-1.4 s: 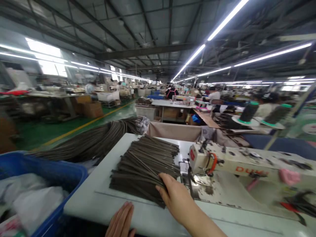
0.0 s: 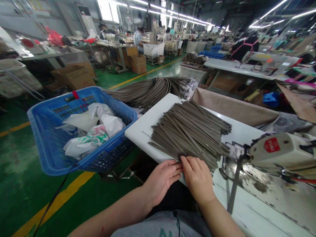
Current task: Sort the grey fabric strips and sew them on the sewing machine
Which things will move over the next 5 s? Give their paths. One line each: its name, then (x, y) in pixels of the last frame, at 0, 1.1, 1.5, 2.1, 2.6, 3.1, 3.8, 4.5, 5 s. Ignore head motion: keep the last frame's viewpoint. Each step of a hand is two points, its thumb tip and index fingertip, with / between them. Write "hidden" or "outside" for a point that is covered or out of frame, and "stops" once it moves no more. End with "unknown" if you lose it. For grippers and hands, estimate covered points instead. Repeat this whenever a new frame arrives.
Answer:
left hand: (179, 166)/(178, 164) (169, 166)/(170, 169) (169, 168)/(171, 172) (169, 169)/(171, 173) (172, 169)/(173, 171) (168, 165)/(168, 170) (170, 164)/(172, 165) (168, 165)/(171, 167) (170, 162)/(169, 165)
right hand: (185, 164)/(181, 157) (188, 168)/(185, 162) (189, 173)/(183, 165) (186, 170)/(183, 163) (184, 173)/(182, 165) (178, 180)/(175, 178) (189, 171)/(186, 164) (190, 171)/(189, 167) (191, 168)/(191, 162)

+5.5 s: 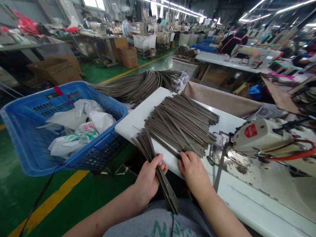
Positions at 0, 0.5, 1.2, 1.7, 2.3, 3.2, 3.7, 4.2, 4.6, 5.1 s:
left hand: (163, 154)/(160, 158) (162, 158)/(160, 161) (162, 159)/(161, 161) (162, 158)/(161, 158) (161, 155)/(159, 159) (160, 158)/(158, 161) (160, 157)/(157, 161) (160, 158)/(158, 160) (164, 161)/(163, 160) (161, 158)/(159, 157)
right hand: (181, 159)/(179, 154) (181, 161)/(178, 155) (180, 160)/(177, 152) (177, 165)/(174, 160) (177, 155)/(181, 145) (179, 163)/(176, 156) (177, 164)/(174, 156) (173, 163)/(175, 152) (179, 164)/(175, 164) (177, 151)/(181, 142)

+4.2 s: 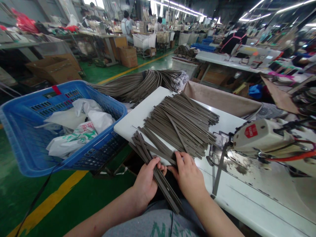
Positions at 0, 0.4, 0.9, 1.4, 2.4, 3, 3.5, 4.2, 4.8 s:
right hand: (172, 163)/(175, 153) (178, 165)/(175, 165) (177, 151)/(181, 143) (181, 160)/(176, 154) (180, 165)/(178, 160) (176, 168)/(177, 169) (182, 160)/(180, 155) (177, 167)/(174, 167) (180, 165)/(179, 158)

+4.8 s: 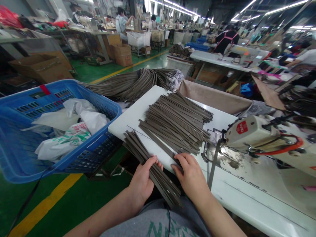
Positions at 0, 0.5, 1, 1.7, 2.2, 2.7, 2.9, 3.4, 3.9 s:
right hand: (175, 163)/(174, 156) (182, 158)/(183, 151) (182, 156)/(180, 151) (182, 154)/(177, 148) (171, 168)/(173, 148) (176, 166)/(170, 158) (176, 164)/(171, 160) (176, 169)/(168, 161) (176, 150)/(176, 144)

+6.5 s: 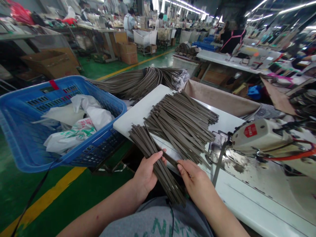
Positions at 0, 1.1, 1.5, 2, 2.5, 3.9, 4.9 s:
left hand: (163, 152)/(160, 151) (163, 155)/(160, 156) (165, 157)/(161, 156) (167, 157)/(165, 153) (168, 153)/(164, 154) (166, 157)/(164, 157) (165, 154)/(163, 153)
right hand: (180, 164)/(174, 163) (181, 167)/(181, 172) (192, 153)/(191, 147) (190, 159)/(189, 150) (180, 172)/(173, 165) (187, 151)/(187, 149) (174, 171)/(171, 167)

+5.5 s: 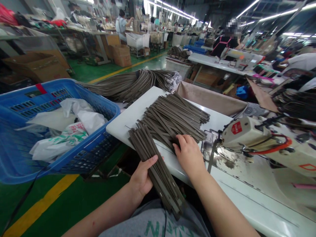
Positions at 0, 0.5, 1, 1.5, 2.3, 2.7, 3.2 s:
right hand: (176, 144)/(176, 138) (182, 141)/(179, 138) (172, 149)/(173, 141) (174, 147)/(172, 147) (178, 142)/(174, 137) (181, 143)/(176, 141) (181, 139)/(180, 140)

